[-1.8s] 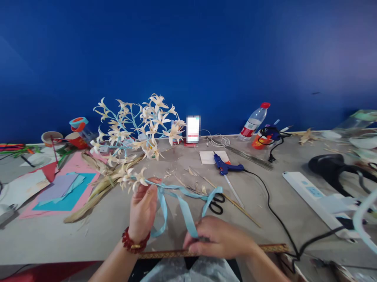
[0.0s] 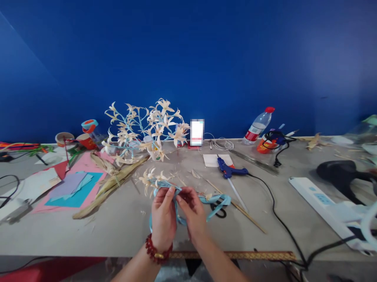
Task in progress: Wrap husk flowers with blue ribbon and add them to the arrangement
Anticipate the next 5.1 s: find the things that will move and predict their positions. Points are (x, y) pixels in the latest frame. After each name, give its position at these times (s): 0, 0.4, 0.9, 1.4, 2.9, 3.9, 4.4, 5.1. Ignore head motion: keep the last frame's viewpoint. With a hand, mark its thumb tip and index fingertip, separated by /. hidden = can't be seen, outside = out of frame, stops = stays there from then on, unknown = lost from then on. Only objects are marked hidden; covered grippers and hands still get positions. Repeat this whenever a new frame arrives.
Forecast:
small bunch of husk flowers with blue stems: (156, 182) (156, 184) (155, 187) (157, 188) (162, 190) (166, 187) (164, 188) (163, 178)
light blue ribbon: (187, 199) (194, 197) (184, 200) (183, 200) (193, 210) (195, 214) (193, 216) (188, 211)
left hand: (173, 189)/(171, 189) (174, 191)/(171, 190) (173, 190)/(172, 191) (176, 195)/(173, 195) (178, 200)/(179, 197) (179, 202)/(180, 207) (176, 206)/(178, 211) (174, 200)/(174, 196)
right hand: (178, 196)/(180, 192) (177, 197)/(180, 197) (178, 202)/(179, 204) (182, 210)/(174, 201) (195, 205)/(190, 208) (186, 207)/(192, 207) (181, 212)/(188, 209) (183, 204)/(186, 205)

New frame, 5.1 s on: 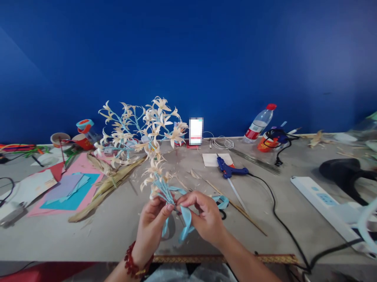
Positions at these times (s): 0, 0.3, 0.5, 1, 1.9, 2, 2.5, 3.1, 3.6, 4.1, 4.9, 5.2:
small bunch of husk flowers with blue stems: (159, 181) (158, 183) (156, 185) (155, 180) (157, 176) (156, 177) (158, 182) (158, 184) (150, 192) (149, 193) (155, 186) (153, 183)
left hand: (172, 204)/(171, 199) (173, 207)/(175, 204) (171, 208)/(173, 209) (169, 205)/(170, 206) (169, 198)/(169, 196) (170, 199)/(169, 197) (172, 202)/(173, 200) (171, 205)/(172, 201) (173, 205)/(174, 204) (172, 207)/(175, 206) (172, 210)/(174, 209) (175, 208)/(174, 203)
right hand: (181, 208)/(184, 209) (176, 214)/(185, 209) (175, 214)/(183, 211) (174, 211)/(184, 210) (183, 207)/(180, 209) (186, 206)/(179, 209) (179, 209)/(184, 210) (178, 212)/(188, 209) (183, 214)/(180, 216) (182, 213)/(184, 218) (179, 217)/(186, 213) (176, 211)/(186, 209)

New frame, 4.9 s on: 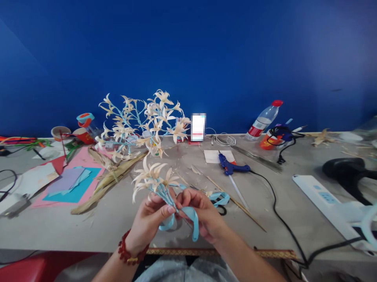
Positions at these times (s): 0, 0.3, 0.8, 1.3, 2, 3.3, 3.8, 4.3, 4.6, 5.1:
small bunch of husk flowers with blue stems: (157, 182) (155, 179) (157, 176) (160, 176) (163, 172) (150, 185) (155, 177) (156, 179) (154, 184) (154, 183)
light blue ribbon: (191, 214) (187, 212) (188, 210) (187, 210) (185, 211) (185, 210) (184, 209) (177, 211) (181, 211) (183, 209)
left hand: (174, 206)/(176, 205) (177, 203)/(176, 198) (178, 203)/(178, 199) (178, 201)/(179, 202) (177, 198)/(179, 201) (172, 201)/(177, 203) (173, 198)/(176, 199) (176, 200)/(177, 201) (175, 202)/(177, 202) (176, 199)/(176, 197)
right hand: (181, 213)/(188, 209) (178, 207)/(188, 206) (179, 203)/(188, 202) (181, 202)/(186, 203) (180, 203)/(183, 203) (182, 201)/(183, 203) (184, 201)/(182, 200) (184, 214)/(177, 212) (187, 209)/(184, 208) (187, 203)/(187, 203)

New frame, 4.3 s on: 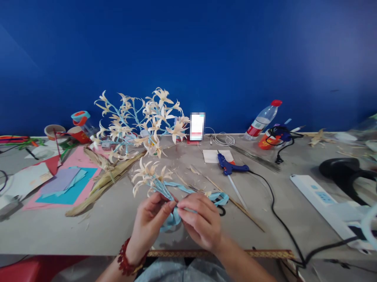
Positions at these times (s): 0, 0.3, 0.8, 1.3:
small bunch of husk flowers with blue stems: (154, 180) (152, 186) (152, 185) (152, 198)
right hand: (183, 217)/(176, 215) (186, 211)/(183, 211) (187, 206)/(186, 206) (184, 204)/(185, 205)

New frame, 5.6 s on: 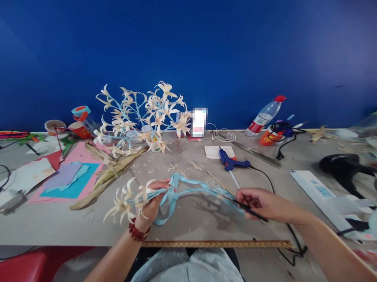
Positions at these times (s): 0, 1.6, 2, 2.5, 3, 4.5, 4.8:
small bunch of husk flowers with blue stems: (134, 201) (161, 256) (177, 255) (184, 258) (176, 233) (190, 231) (193, 232)
light blue ribbon: (180, 186) (187, 184) (189, 182) (188, 181) (184, 180) (195, 184) (195, 183)
black-handled scissors: (244, 208) (198, 199) (198, 194) (200, 192) (192, 187) (199, 219) (199, 215)
left hand: (163, 190)/(167, 188) (177, 222)/(179, 212) (175, 220)/(183, 214) (178, 220)/(189, 215) (187, 202)/(186, 207) (186, 195)/(184, 198) (191, 197)/(188, 198)
right hand: (241, 211)/(244, 207) (184, 210)/(187, 203) (181, 211)/(193, 201) (187, 205)/(197, 197) (183, 202)/(193, 192) (198, 228)/(204, 231) (198, 223)/(203, 228)

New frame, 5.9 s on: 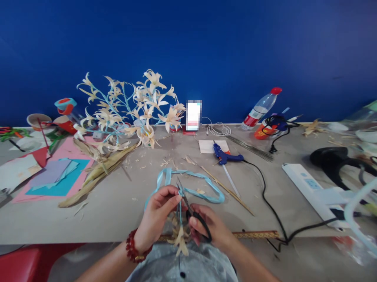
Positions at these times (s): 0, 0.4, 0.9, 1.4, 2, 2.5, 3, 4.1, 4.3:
small bunch of husk flowers with blue stems: (180, 231) (181, 231) (178, 230) (178, 232) (158, 224) hidden hidden (155, 169) (156, 168)
light blue ribbon: (186, 177) (188, 176) (186, 175) (182, 175) (175, 186) (166, 216) stops
black-handled scissors: (190, 210) (191, 207) (190, 204) (194, 201) (196, 189) (195, 195) (193, 204) stops
left hand: (182, 196)/(179, 196) (182, 194)/(179, 195) (181, 195)/(178, 195) (183, 196)/(180, 197) (175, 191)/(173, 192) (176, 192)/(177, 196) (178, 188)/(179, 190) (177, 184)/(180, 183) (178, 184)/(179, 183)
right hand: (189, 218)/(192, 223) (190, 214)/(190, 220) (188, 211)/(188, 218) (191, 205)/(192, 213) (199, 198)/(202, 188) (183, 190)/(182, 192) (187, 191)/(188, 192) (181, 189)/(184, 191) (181, 184)/(182, 187)

